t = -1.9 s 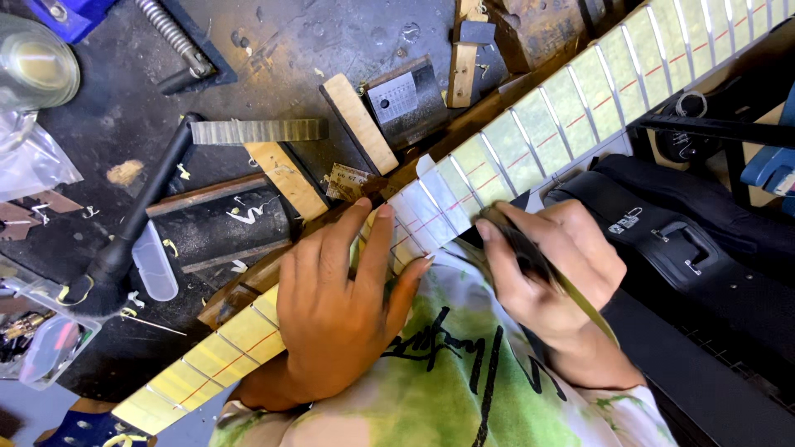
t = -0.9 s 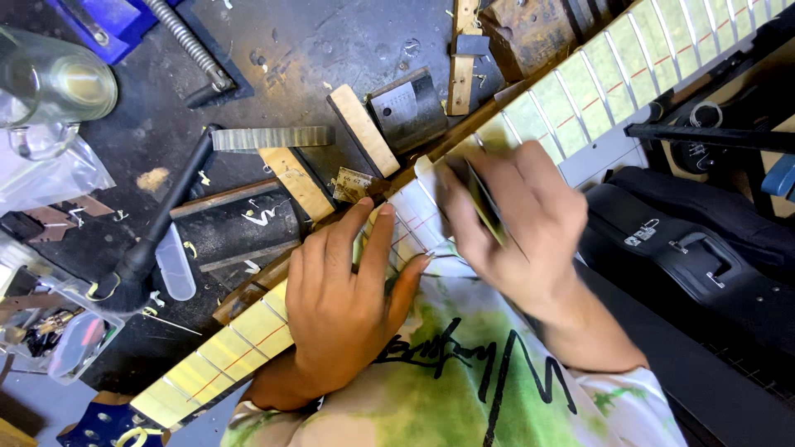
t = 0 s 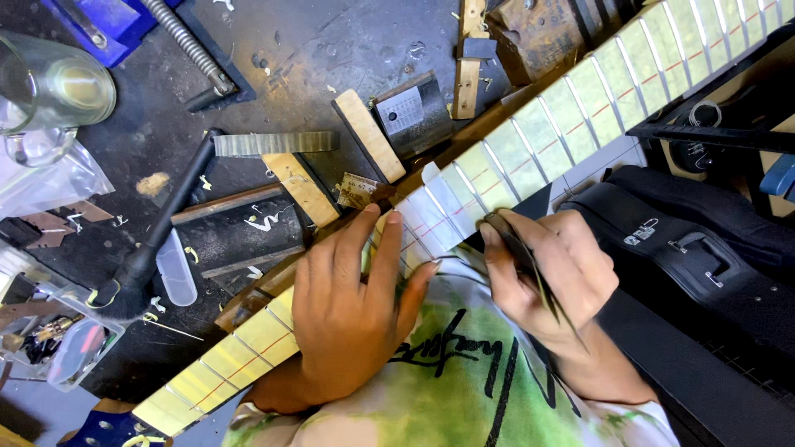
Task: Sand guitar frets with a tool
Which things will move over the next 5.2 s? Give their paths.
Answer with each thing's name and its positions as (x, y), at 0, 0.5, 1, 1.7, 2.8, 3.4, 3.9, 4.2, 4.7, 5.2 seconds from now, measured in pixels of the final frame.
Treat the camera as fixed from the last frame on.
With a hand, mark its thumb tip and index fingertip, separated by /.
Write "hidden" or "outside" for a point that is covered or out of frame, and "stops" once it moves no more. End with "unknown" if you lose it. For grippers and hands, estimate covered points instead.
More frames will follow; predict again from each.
fret tool wrapped in gray and yellow sandpaper: (524, 261) (516, 249) (472, 192) (496, 222) (470, 192) (496, 222) (518, 255) (473, 198) (526, 290) (552, 308)
right hand: (487, 229)/(501, 212) (475, 218)/(483, 209) (452, 172)/(460, 161) (468, 196)/(477, 188) (455, 173)/(466, 164) (469, 191)/(480, 172) (479, 216)/(497, 195) (453, 185)/(465, 157) (496, 276)/(497, 264) (513, 291)/(515, 286)

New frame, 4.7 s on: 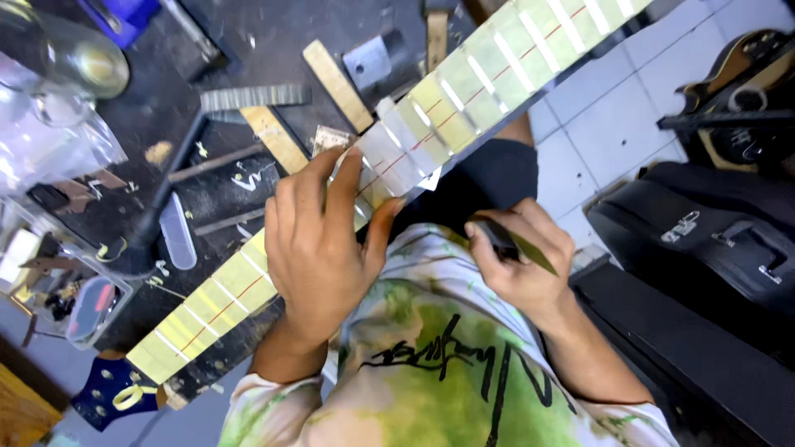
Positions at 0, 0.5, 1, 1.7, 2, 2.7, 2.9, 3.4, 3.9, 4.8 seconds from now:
fret tool wrapped in gray and yellow sandpaper: (507, 241) (530, 253) (525, 279) (489, 297) (460, 280) (435, 278) (468, 277) (477, 335) (499, 350) (536, 337)
left hand: (398, 196)/(360, 157) (399, 199)/(356, 156) (463, 298)/(456, 268) (446, 307)/(442, 291) (403, 301)/(404, 288) (390, 286)/(381, 276) (418, 306)/(425, 269) (427, 366)/(424, 333) (432, 317)/(429, 308) (472, 332)/(466, 302)
right hand: (474, 226)/(476, 217) (487, 236)/(488, 229) (471, 283)/(468, 265) (454, 317)/(437, 287) (419, 300)/(418, 275) (398, 296)/(382, 295) (436, 303)/(430, 282) (449, 366)/(431, 327) (488, 366)/(473, 336) (478, 293)/(513, 269)

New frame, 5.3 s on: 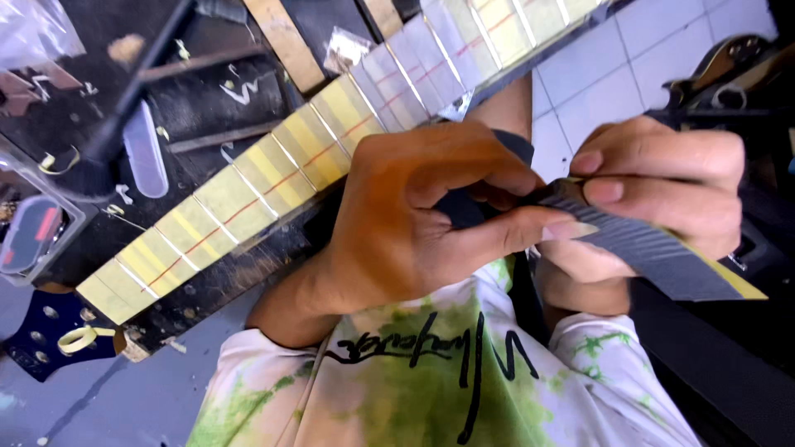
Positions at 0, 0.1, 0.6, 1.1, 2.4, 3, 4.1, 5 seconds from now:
fret tool wrapped in gray and yellow sandpaper: (631, 242) (626, 236) (607, 228) (578, 153) (452, 241) (529, 10) (510, 137) (531, 171)
left hand: (562, 243)/(535, 205) (560, 223)/(537, 195) (551, 219)/(526, 194) (507, 158)/(493, 143) (394, 219)/(403, 214) (462, 32)/(464, 53) (441, 109)/(451, 113) (447, 190)/(438, 162)
right hand: (544, 237)/(567, 200) (536, 216)/(602, 187) (517, 231)/(574, 194) (482, 212)/(548, 138) (408, 243)/(413, 215) (451, 110)/(467, 62) (440, 129)/(451, 125) (449, 189)/(459, 171)

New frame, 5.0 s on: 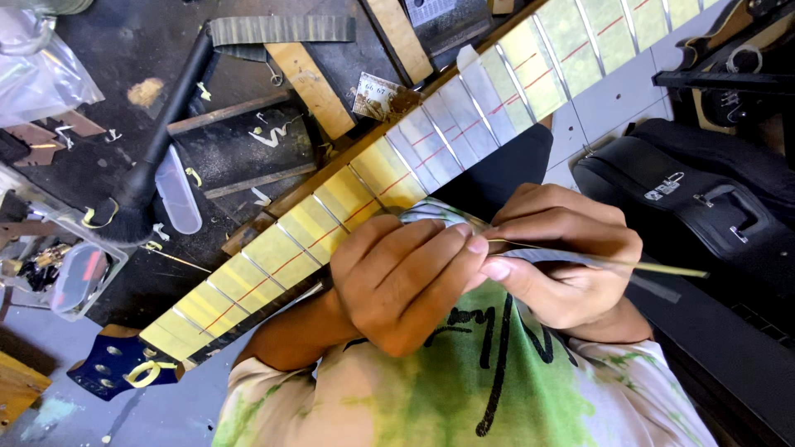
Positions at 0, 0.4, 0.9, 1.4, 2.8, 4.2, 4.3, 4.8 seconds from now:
fret tool wrapped in gray and yellow sandpaper: (565, 257) (567, 250) (580, 253) (583, 241) (536, 184) (543, 206) (530, 182) (539, 205)
left hand: (488, 274)/(479, 247) (470, 262)/(471, 232) (489, 270)/(486, 247) (495, 261)/(477, 238) (429, 199)/(403, 157) stops
right hand: (487, 265)/(493, 237) (489, 254)/(502, 227) (514, 260)/(519, 237) (516, 218)/(534, 208) (495, 129)/(516, 134) (515, 143)/(524, 149) (497, 134)/(505, 135) (515, 160)/(514, 158)

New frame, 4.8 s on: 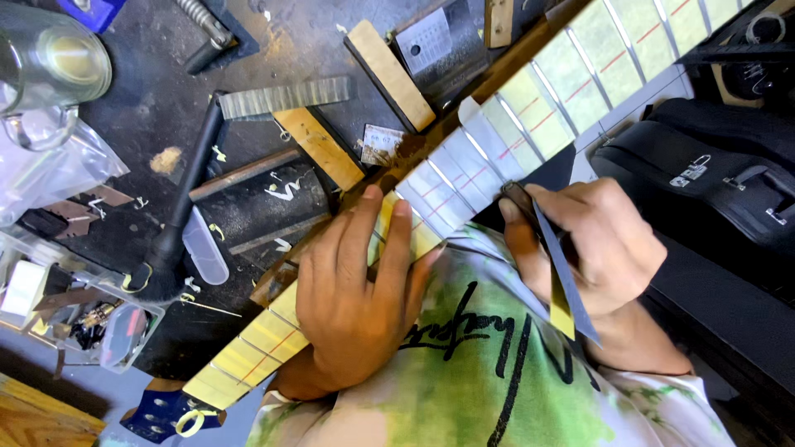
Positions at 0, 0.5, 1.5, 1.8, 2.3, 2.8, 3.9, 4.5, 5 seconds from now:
fret tool wrapped in gray and yellow sandpaper: (548, 248) (508, 212) (490, 199) (532, 232) (446, 146) (519, 222) (547, 241) (546, 242) (446, 126)
right hand: (519, 204)/(518, 202) (469, 173)/(488, 151) (466, 177)/(494, 147) (478, 197)/(501, 168) (468, 154)/(464, 119) (514, 215)/(528, 195) (515, 195)/(526, 180) (512, 198)/(529, 184) (471, 144)/(473, 134)

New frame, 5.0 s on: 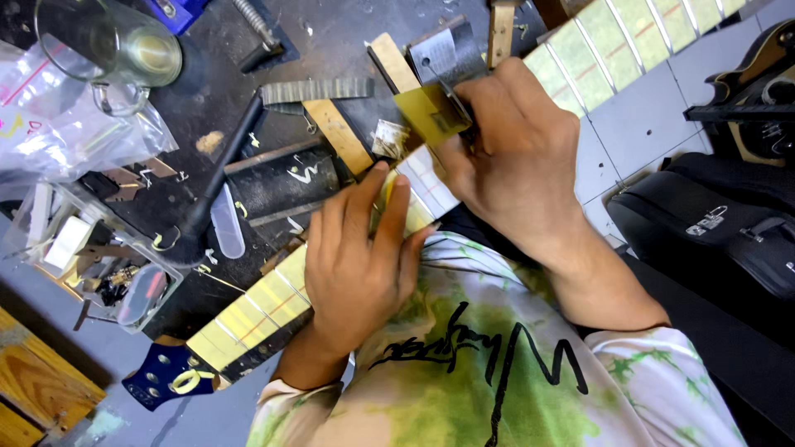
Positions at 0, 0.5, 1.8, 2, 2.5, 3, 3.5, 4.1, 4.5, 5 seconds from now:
fret tool wrapped in gray and yellow sandpaper: (443, 109) (553, 255) (544, 315) (537, 295) (517, 310) (544, 309) (545, 313) (541, 335) (523, 339) (518, 340)
left hand: (430, 229)/(403, 183) (437, 227)/(403, 191) (485, 312)/(488, 307) (481, 311)/(482, 302) (458, 293)/(462, 295) (491, 301)/(470, 285) (498, 310)/(473, 293) (494, 333)/(487, 322) (478, 343)/(468, 324) (463, 355)/(459, 334)
right hand: (464, 128)/(466, 116) (514, 244)/(527, 240) (502, 330)/(490, 289) (492, 311)/(488, 287) (481, 314)/(471, 289) (488, 296)/(497, 286) (489, 299)/(497, 291) (488, 320)/(488, 324) (476, 354)/(469, 317) (481, 356)/(467, 335)

